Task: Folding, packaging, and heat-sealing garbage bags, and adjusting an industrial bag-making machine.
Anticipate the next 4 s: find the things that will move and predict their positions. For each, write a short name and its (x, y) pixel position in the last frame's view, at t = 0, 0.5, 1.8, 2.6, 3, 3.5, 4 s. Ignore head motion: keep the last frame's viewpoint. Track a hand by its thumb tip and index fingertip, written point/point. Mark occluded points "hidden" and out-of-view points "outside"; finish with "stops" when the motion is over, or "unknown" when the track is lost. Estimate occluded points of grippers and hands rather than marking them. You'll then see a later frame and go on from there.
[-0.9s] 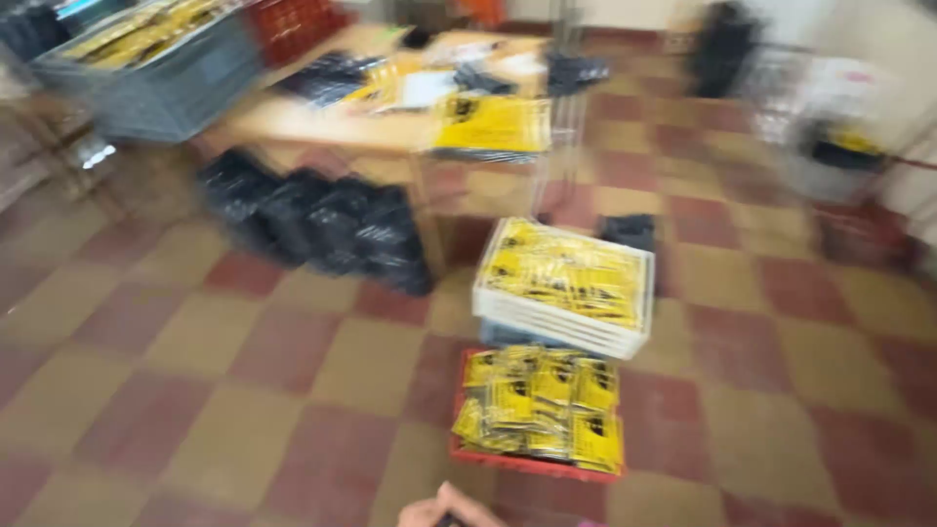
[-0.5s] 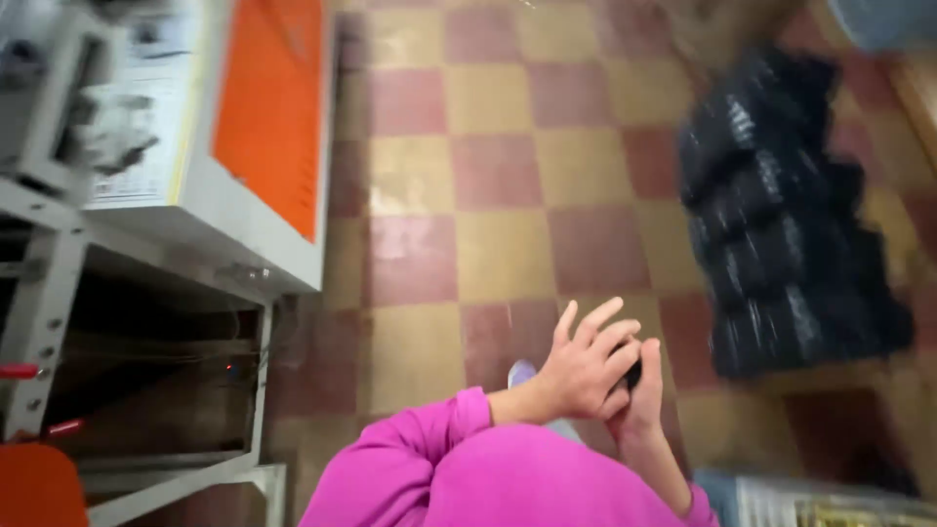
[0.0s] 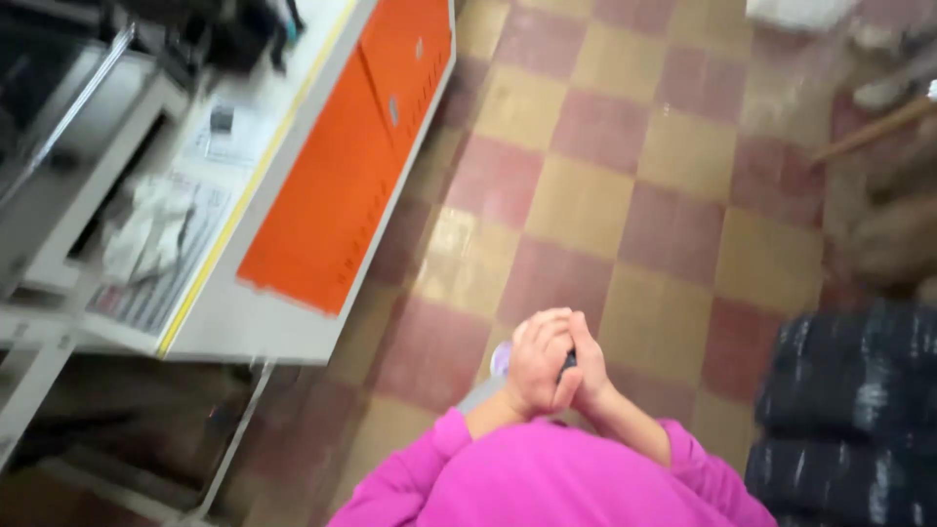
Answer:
small black plastic bundle: (568, 360) hidden outside outside outside outside outside
left hand: (582, 374)/(574, 338) (662, 36)/(658, 29) outside outside outside outside outside
right hand: (577, 321)/(550, 328) (665, 31)/(630, 45) outside outside outside outside outside

